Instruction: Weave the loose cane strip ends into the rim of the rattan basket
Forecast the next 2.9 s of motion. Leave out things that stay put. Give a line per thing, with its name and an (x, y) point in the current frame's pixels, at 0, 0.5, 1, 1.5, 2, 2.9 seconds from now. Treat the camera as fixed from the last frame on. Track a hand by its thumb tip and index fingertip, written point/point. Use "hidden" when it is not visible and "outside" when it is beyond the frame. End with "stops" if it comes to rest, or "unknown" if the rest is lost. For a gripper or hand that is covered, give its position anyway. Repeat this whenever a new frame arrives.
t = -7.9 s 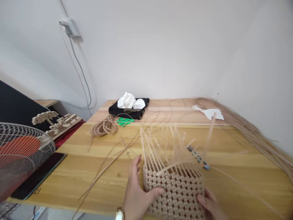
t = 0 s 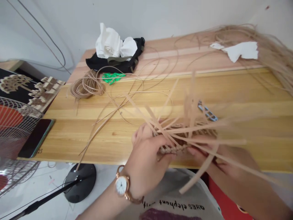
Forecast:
woven rattan basket: (176, 144) (177, 139) (174, 137) (174, 139) (175, 143) (183, 145)
left hand: (169, 153)/(179, 149) (173, 141)/(174, 138) (173, 139)/(176, 138) (171, 142)/(178, 139) (172, 147)/(179, 144) (182, 143)/(182, 139)

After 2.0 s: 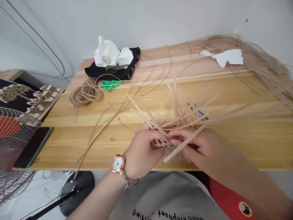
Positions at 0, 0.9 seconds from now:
woven rattan basket: (170, 145) (177, 146)
left hand: (168, 150)/(174, 146) (176, 144)/(176, 142)
right hand: (176, 139)/(166, 142) (173, 129)/(168, 133)

